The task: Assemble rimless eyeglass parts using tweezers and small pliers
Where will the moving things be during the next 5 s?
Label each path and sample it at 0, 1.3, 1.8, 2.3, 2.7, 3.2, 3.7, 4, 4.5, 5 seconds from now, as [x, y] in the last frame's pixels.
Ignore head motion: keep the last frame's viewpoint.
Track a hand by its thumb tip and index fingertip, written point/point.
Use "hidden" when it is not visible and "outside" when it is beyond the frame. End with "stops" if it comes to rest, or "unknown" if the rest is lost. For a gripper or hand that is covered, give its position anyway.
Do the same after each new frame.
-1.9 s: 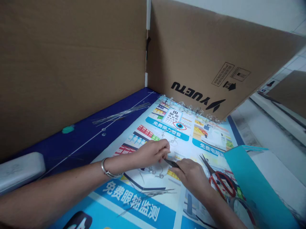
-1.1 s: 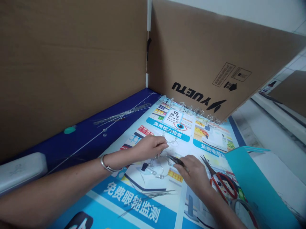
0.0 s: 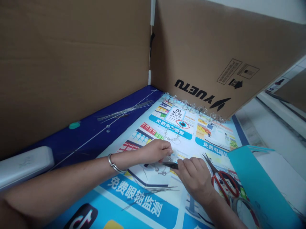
small black pliers: [174, 165] [173, 166] [173, 168] [174, 170] [173, 169] [182, 158] stops
left hand: [173, 151]/[167, 157] [173, 151]/[167, 156] [172, 155]/[170, 154] [170, 160]/[171, 160] [170, 157]/[169, 157] [169, 143]/[168, 144] [172, 153]/[171, 151] [169, 151]/[169, 151] [169, 151]/[169, 151] [172, 153]/[172, 151]
right hand: [176, 171]/[178, 162] [176, 171]/[177, 163] [173, 173]/[178, 174] [173, 174]/[176, 177] [172, 173]/[176, 176] [180, 161]/[182, 163] [179, 162]/[179, 164] [179, 162]/[180, 167] [180, 161]/[182, 167] [180, 162]/[183, 167]

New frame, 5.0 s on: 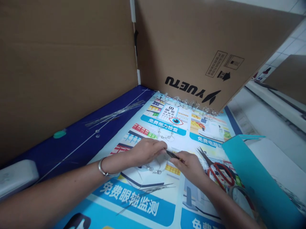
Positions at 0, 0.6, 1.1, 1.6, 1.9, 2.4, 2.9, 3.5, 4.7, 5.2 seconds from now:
small black pliers: [174, 156] [179, 151] [180, 150] [180, 150] [178, 151] [175, 149] [179, 151] [177, 151] [174, 153] [173, 153]
left hand: [164, 150]/[164, 149] [162, 155]/[164, 152] [162, 154]/[162, 153] [159, 149]/[160, 148] [159, 150]/[160, 148] [159, 150]/[160, 148] [160, 151]/[159, 149] [159, 150]/[158, 149] [163, 146]/[162, 147] [157, 152]/[158, 152]
right hand: [173, 159]/[176, 163] [177, 154]/[182, 158] [177, 154]/[179, 154] [177, 152]/[180, 155] [176, 154]/[179, 155] [173, 152]/[177, 152] [178, 153]/[184, 157] [176, 155]/[182, 157] [173, 156]/[178, 160] [172, 156]/[177, 159]

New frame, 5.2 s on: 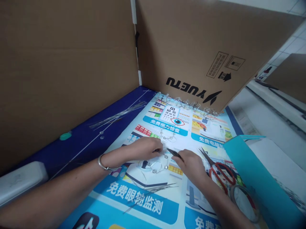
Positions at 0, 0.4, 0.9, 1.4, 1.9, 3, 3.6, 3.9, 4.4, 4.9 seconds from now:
small black pliers: [176, 154] [175, 154] [176, 154] [180, 150] [172, 158] [183, 150] [171, 158] stops
wire chain with clear beads: [160, 166] [161, 165] [161, 165] [159, 165] [158, 167] [158, 167] [155, 170] stops
left hand: [161, 153]/[161, 153] [161, 154]/[161, 153] [164, 152]/[166, 151] [164, 145]/[163, 148] [166, 145]/[167, 148] [164, 146]/[166, 148] [166, 150]/[167, 151] stops
right hand: [175, 157]/[180, 159] [174, 158]/[179, 160] [174, 158]/[179, 160] [178, 154]/[180, 152] [171, 162]/[176, 162] [181, 153]/[182, 153] [171, 162]/[175, 162] stops

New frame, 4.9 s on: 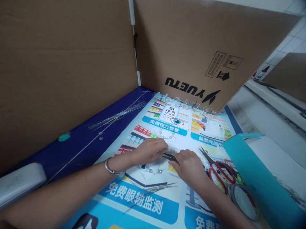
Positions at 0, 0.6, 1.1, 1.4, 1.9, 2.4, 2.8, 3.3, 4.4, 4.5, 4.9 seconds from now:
small black pliers: [171, 157] [174, 158] [177, 155] [179, 154] [173, 156] [169, 155] stops
left hand: [164, 150]/[166, 151] [164, 149]/[167, 150] [164, 149]/[166, 150] [164, 149]/[166, 150] [165, 150]/[165, 150] [163, 149]/[164, 151] [162, 149]/[162, 151] [162, 149]/[162, 149] [160, 146]/[161, 148] stops
right hand: [171, 162]/[176, 161] [174, 162]/[179, 162] [176, 159]/[178, 159] [178, 157]/[181, 159] [171, 160]/[175, 161] [169, 159]/[175, 158] [170, 160]/[174, 159] [169, 160]/[174, 160] [171, 158]/[174, 158] stops

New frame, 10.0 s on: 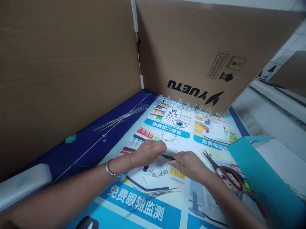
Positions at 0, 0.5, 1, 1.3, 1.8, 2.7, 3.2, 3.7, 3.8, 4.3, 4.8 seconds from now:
wire chain with clear beads: [159, 172] [159, 171] [160, 172] [160, 170] [162, 166] [160, 172] stops
left hand: [161, 151]/[164, 152] [160, 149]/[163, 150] [160, 149]/[163, 150] [161, 149]/[164, 150] [160, 144]/[163, 145] [163, 150]/[164, 151] stops

